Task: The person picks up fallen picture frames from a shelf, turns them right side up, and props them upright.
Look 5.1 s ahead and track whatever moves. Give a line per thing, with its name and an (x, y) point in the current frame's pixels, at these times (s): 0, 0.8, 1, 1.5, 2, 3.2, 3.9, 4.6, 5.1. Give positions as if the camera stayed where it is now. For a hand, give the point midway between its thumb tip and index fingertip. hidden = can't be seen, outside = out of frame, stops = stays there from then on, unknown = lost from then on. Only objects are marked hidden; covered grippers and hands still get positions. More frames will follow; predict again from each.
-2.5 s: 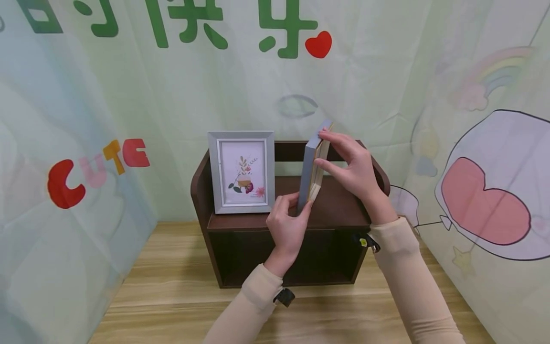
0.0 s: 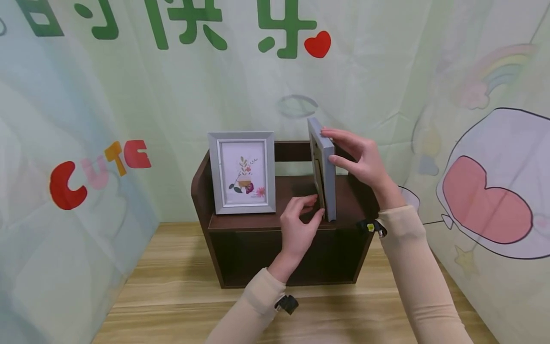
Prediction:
gold picture frame with leaf print: (323, 170) (323, 170) (322, 169) (320, 171) (316, 172) (314, 172) stops
left hand: (311, 203) (310, 203) (307, 204) (293, 203) (283, 202) (284, 199) (310, 192) (312, 191) (304, 191)
right hand: (316, 147) (317, 147) (316, 148) (309, 149) (301, 151) (305, 146) (304, 154) (301, 159) (305, 160)

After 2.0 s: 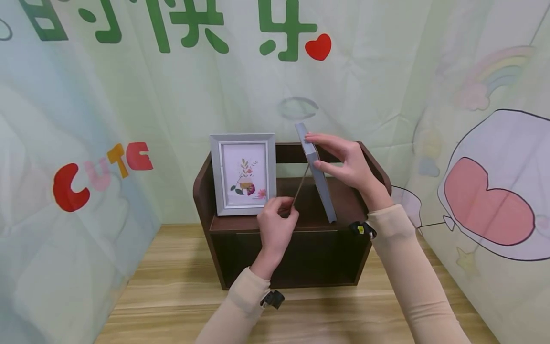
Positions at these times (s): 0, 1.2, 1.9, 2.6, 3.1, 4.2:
left hand: (284, 203) (285, 200) (311, 193) (313, 193) (305, 192) (288, 185)
right hand: (302, 152) (306, 147) (305, 155) (302, 161) (306, 161) (320, 169)

